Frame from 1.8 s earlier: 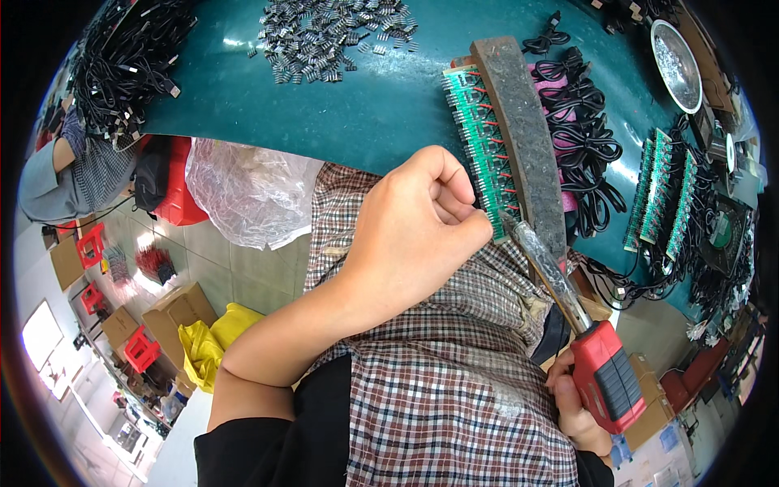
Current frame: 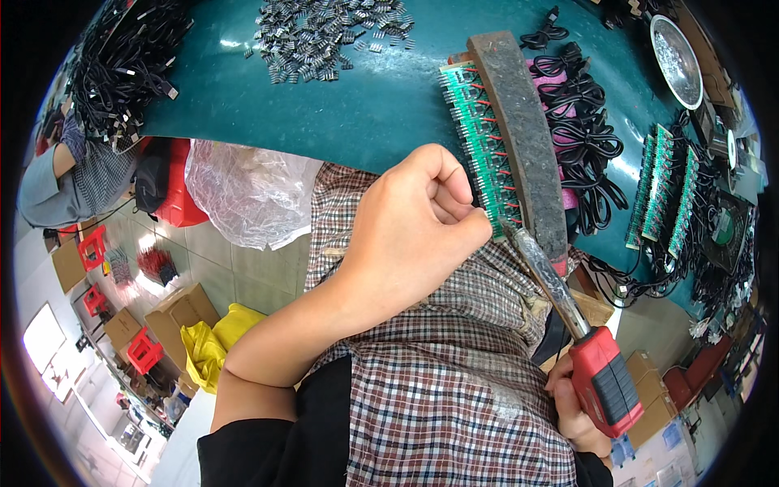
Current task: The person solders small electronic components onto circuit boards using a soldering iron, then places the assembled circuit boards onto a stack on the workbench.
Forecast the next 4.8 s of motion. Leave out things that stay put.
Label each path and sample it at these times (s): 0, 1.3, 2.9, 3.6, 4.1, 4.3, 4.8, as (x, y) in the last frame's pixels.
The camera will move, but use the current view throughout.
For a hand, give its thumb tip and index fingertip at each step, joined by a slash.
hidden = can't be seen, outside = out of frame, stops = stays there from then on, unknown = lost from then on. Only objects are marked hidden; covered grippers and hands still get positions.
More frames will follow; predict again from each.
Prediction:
left hand: (475, 217)/(456, 200) (396, 85)/(390, 80) (481, 232)/(464, 217) stops

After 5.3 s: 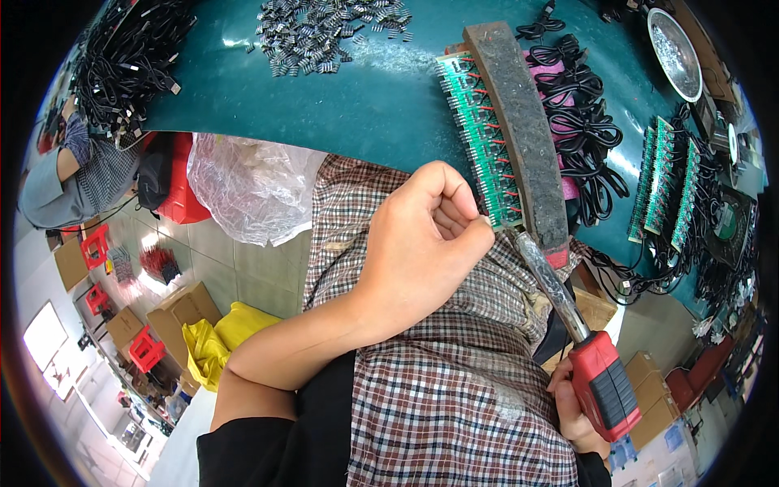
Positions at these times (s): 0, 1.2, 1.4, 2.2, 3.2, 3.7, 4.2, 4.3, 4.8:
red soldering gun: (599, 369) (604, 352) (604, 346) (609, 353) (568, 155) (729, 370) (719, 399) (719, 391) (728, 357)
long dark metal bar: (523, 130) (523, 130) (523, 130) (523, 130) (519, 96) (725, 279) (727, 323) (722, 316) (718, 280)
green circuit board strip with black cables: (482, 139) (482, 139) (482, 139) (482, 139) (483, 141) (712, 116) (683, 195) stops
left hand: (481, 223)/(464, 214) (473, 199)/(453, 189) (471, 192)/(451, 180) (469, 196)/(452, 182) (470, 133)/(442, 112) (652, 82)/(611, 15) (672, 168)/(658, 134) (660, 159)/(646, 123) unknown
right hand: (545, 390)/(561, 375) (547, 377)/(555, 356) (546, 373)/(554, 353) (550, 374)/(563, 356) (515, 177)/(586, 147) (693, 298)/(730, 322) (711, 334)/(727, 356) (708, 328)/(726, 349) (697, 298)/(727, 314)

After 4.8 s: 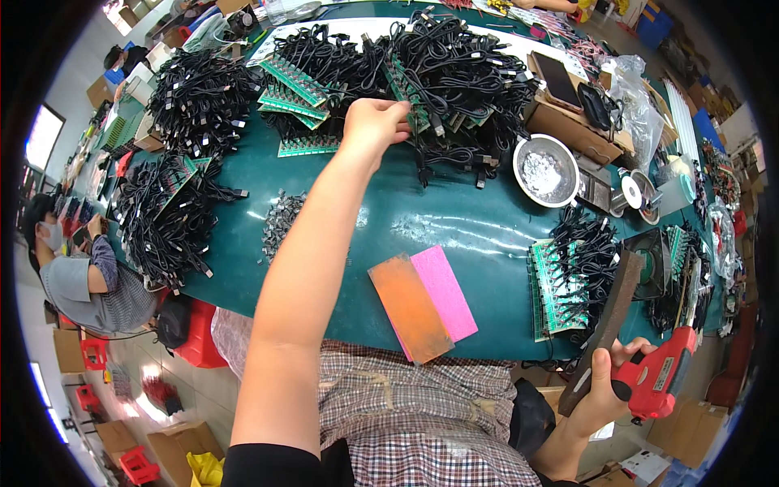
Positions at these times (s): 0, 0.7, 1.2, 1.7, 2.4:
long dark metal bar: (609, 329) (596, 328) (596, 334) (602, 341) (603, 344)
green circuit board strip with black cables: (408, 95) (432, 66) (532, 7) (446, 17) (452, 137)
left hand: (408, 101)/(405, 109) (425, 70)/(443, 72) outside outside (452, 133)/(440, 110)

